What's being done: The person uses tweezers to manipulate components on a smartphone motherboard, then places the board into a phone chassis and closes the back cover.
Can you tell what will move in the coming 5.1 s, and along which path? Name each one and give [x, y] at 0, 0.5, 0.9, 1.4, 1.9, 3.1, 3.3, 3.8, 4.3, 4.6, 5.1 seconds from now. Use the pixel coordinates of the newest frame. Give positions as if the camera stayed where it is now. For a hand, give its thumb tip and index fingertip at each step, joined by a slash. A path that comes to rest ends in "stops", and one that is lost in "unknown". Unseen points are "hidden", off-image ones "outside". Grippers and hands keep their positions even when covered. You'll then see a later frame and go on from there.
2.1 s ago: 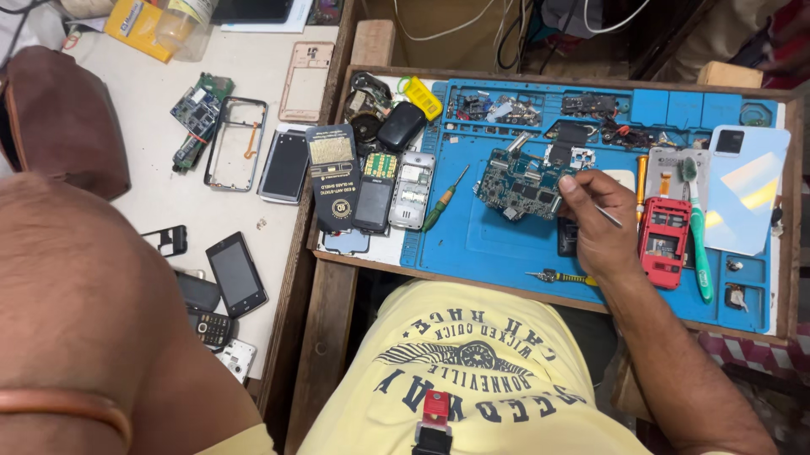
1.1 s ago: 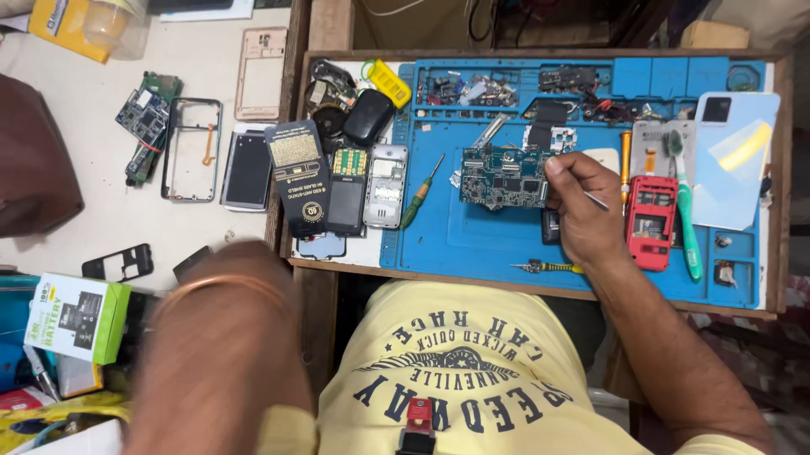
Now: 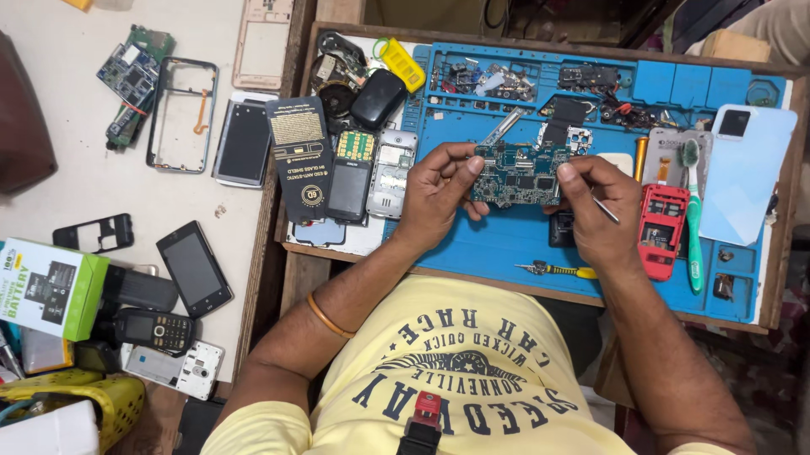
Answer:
dark green circuit board: [516, 174] [515, 177] [489, 149] [477, 120] [476, 119] [494, 176] [496, 160] [490, 137] [499, 148] [500, 144] [505, 149]
metal tweezers: [604, 209] [595, 208] [689, 145] [670, 148] hidden [672, 135] [670, 136] [656, 136] [645, 141] [635, 136] [592, 163]
left hand: [474, 166]/[483, 153] [477, 167]/[486, 154] [446, 149]/[455, 132] [439, 148]/[436, 126] [442, 148]/[442, 126] [457, 153]/[474, 138] [460, 153]/[468, 127] [465, 156]/[460, 116] [468, 163]/[464, 121] [467, 160]/[465, 119] [472, 165]/[472, 126]
right hand: [565, 171]/[555, 176] [555, 175]/[547, 180] [708, 142]/[678, 146] [676, 144]/[649, 140] [643, 223]/[627, 218] [645, 133]/[640, 135] [642, 136]/[637, 132] [635, 139]/[624, 134] [620, 145]/[618, 137] [604, 147]/[607, 128] [584, 169]/[582, 141]

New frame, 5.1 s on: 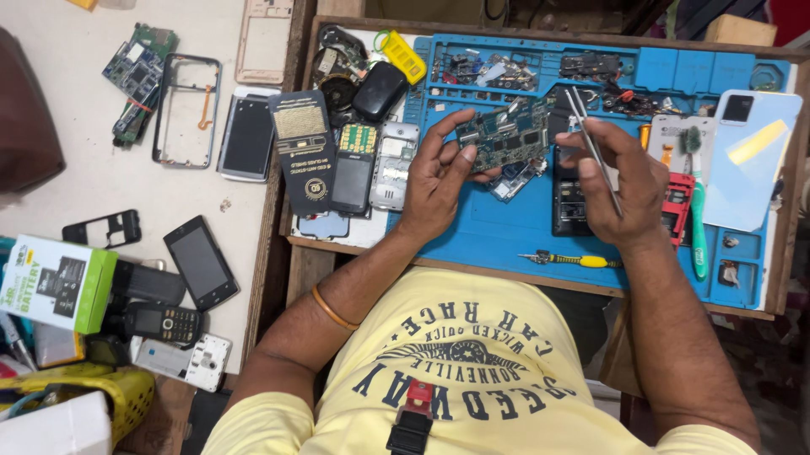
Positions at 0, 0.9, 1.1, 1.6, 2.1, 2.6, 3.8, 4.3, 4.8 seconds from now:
dark green circuit board: [504, 136] [511, 159] [513, 160] [527, 164] [507, 151] [494, 124] [503, 136] [502, 141] [478, 149]
metal tweezers: [594, 149] [581, 164] [584, 164] [608, 142] [581, 156] [557, 168] outside outside [540, 206]
glossy blue-gray smartphone: [749, 159] [749, 159] [749, 159] [749, 159] [749, 159] [749, 159] [749, 159] [809, 120] [563, 158]
left hand: [470, 153]/[469, 113] [490, 170]/[502, 152] [493, 170]/[502, 151] [493, 178]/[494, 158] [480, 166]/[478, 126] [471, 154]/[467, 125] [474, 155]/[478, 146] [480, 160]/[472, 130] [475, 166]/[495, 173]
right hand: [584, 156]/[582, 126] [555, 173]/[557, 160] [558, 171]/[559, 159] [583, 165]/[588, 146] [628, 342]/[646, 323] [547, 182]/[555, 158] [796, 144]/outside [790, 138]/outside [533, 201]/[541, 217]

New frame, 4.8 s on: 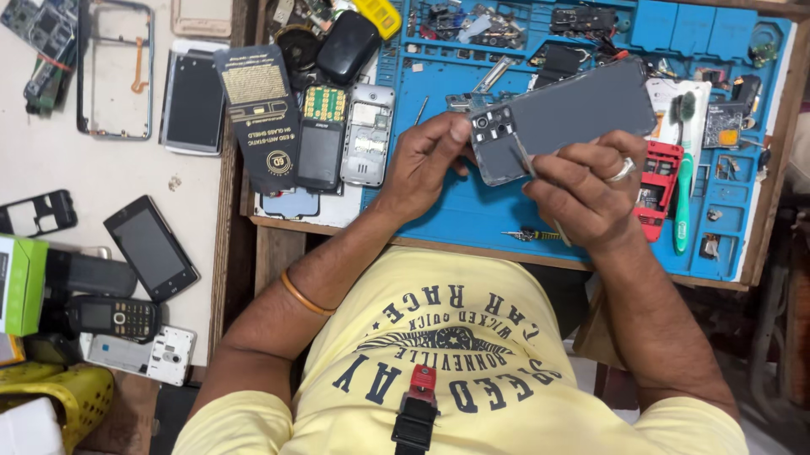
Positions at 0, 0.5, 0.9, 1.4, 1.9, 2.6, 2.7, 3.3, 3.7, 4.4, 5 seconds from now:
dark green circuit board: [466, 109] [489, 104] [489, 104] [489, 104] [489, 104] [489, 104] [489, 104] hidden hidden hidden hidden
metal tweezers: [534, 177] [710, 116] [671, 155] [688, 164] [569, 189] [558, 161] [562, 159] [543, 181] [540, 179] [537, 180] [528, 188]
glossy blue-gray smartphone: [563, 121] [547, 115] [543, 115] [560, 92] [449, 113] [431, 118] [434, 119] [450, 82] [453, 91] [454, 91] [461, 103]
left hand: [462, 129]/[483, 137] [453, 118]/[466, 131] [452, 116]/[469, 116] [472, 177]/[461, 77] [465, 132]/[474, 128] [479, 148]/[484, 119] [482, 153]/[485, 128] [485, 144]/[490, 143] stops
right hand: [526, 171]/[534, 189] [676, 102]/[686, 102] [618, 120]/[617, 128] [647, 102]/[629, 119] [520, 161]/[519, 173] [531, 145]/[530, 134] [531, 145]/[532, 130] [513, 151]/[518, 140] [510, 152]/[517, 141] [510, 149]/[514, 137] [506, 145]/[517, 141]

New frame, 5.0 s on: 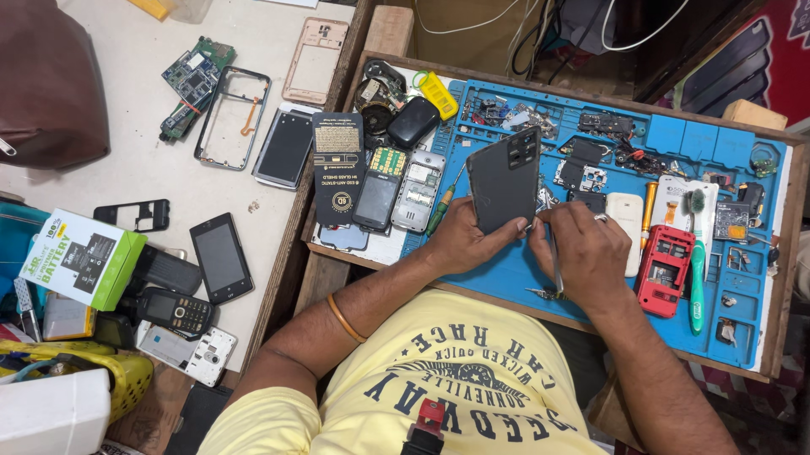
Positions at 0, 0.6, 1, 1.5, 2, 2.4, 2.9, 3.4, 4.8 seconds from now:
metal tweezers: [554, 259] [551, 263] [560, 261] [563, 239] [563, 245] [561, 253] [557, 261] [570, 256] [580, 247]
glossy blue-gray smartphone: [504, 183] [500, 176] [469, 150] [471, 155] [502, 178] [514, 185] [505, 180] [468, 149] [493, 195]
left hand: [520, 223]/[523, 220] [519, 219]/[521, 220] [505, 195]/[509, 193] [499, 192]/[510, 197] [520, 218]/[526, 216] [521, 225]/[524, 221] [518, 219]/[522, 216] [499, 193]/[508, 193] [525, 229]/[531, 216]
right hand: [537, 223]/[546, 220] [533, 222]/[546, 221] [538, 228]/[546, 227] [537, 218]/[545, 202] [541, 215]/[547, 211] [538, 220]/[544, 218] [536, 224]/[544, 220] [538, 217]/[548, 219] [557, 214]/[559, 210]

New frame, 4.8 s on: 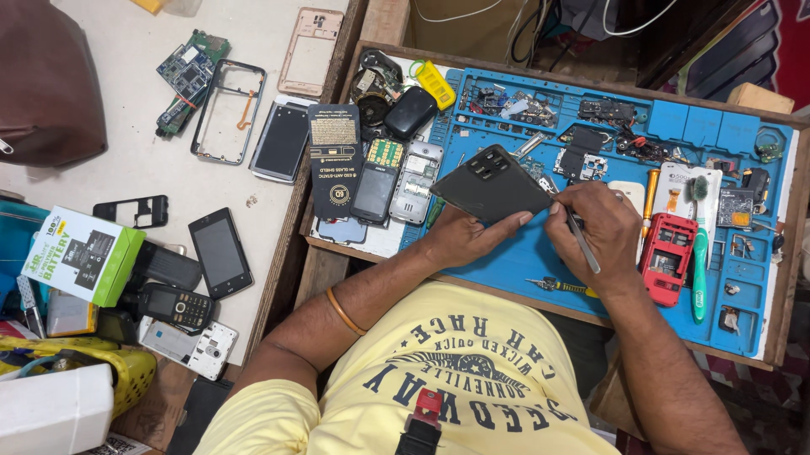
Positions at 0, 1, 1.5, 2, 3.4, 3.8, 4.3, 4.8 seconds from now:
metal tweezers: [580, 238] [564, 238] [559, 244] [557, 261] [581, 251] hidden hidden hidden
glossy blue-gray smartphone: [491, 187] [494, 190] [499, 190] [508, 186] [458, 147] [470, 157] [476, 208] [471, 200]
left hand: [524, 220]/[530, 207] [522, 221]/[530, 202] [519, 220]/[527, 207] [521, 223]/[526, 214] [488, 173]/[512, 166] [503, 189]/[524, 188] [524, 221]/[537, 202] [523, 219]/[533, 209]
right hand: [557, 204]/[558, 201] [550, 206]/[558, 203] [545, 209]/[555, 209] [539, 216]/[551, 215] [557, 196]/[548, 187] [530, 210]/[540, 199] [543, 204]/[545, 203] [544, 207]/[546, 205]

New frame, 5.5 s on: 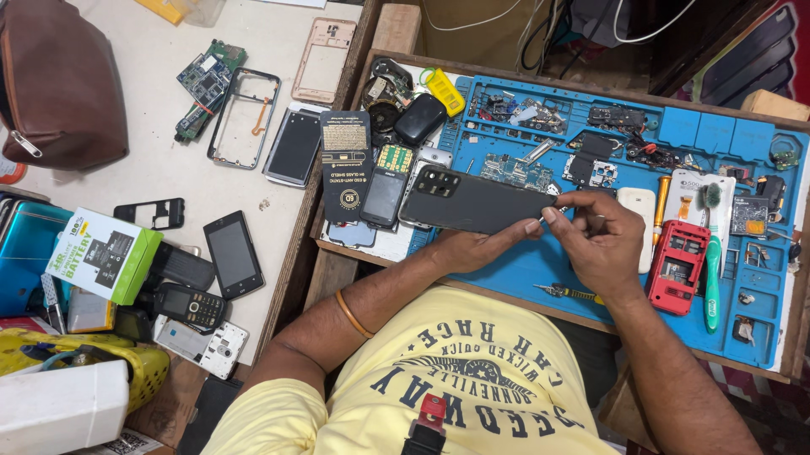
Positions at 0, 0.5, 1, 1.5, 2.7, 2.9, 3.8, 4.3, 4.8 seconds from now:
metal tweezers: [553, 214] hidden hidden hidden [545, 223] [575, 231] [522, 278] [525, 283] hidden
glossy blue-gray smartphone: [477, 202] [481, 209] [478, 206] [479, 213] [479, 185] [472, 176] [470, 171] [478, 172] [521, 197]
left hand: [531, 227]/[539, 224] [533, 231]/[542, 227] [531, 230]/[545, 219] [532, 232]/[540, 227] [523, 224]/[531, 217] [517, 224]/[521, 220] [508, 202]/[515, 216] [512, 208]/[515, 227] [526, 228]/[525, 223]
right hand: [553, 215]/[559, 205] [558, 214]/[560, 208] [562, 212]/[561, 207] [560, 215]/[561, 208] [561, 209]/[568, 212] [593, 200]/[598, 208] [526, 243]/[517, 230] [519, 245]/[526, 236] [555, 218]/[558, 204]

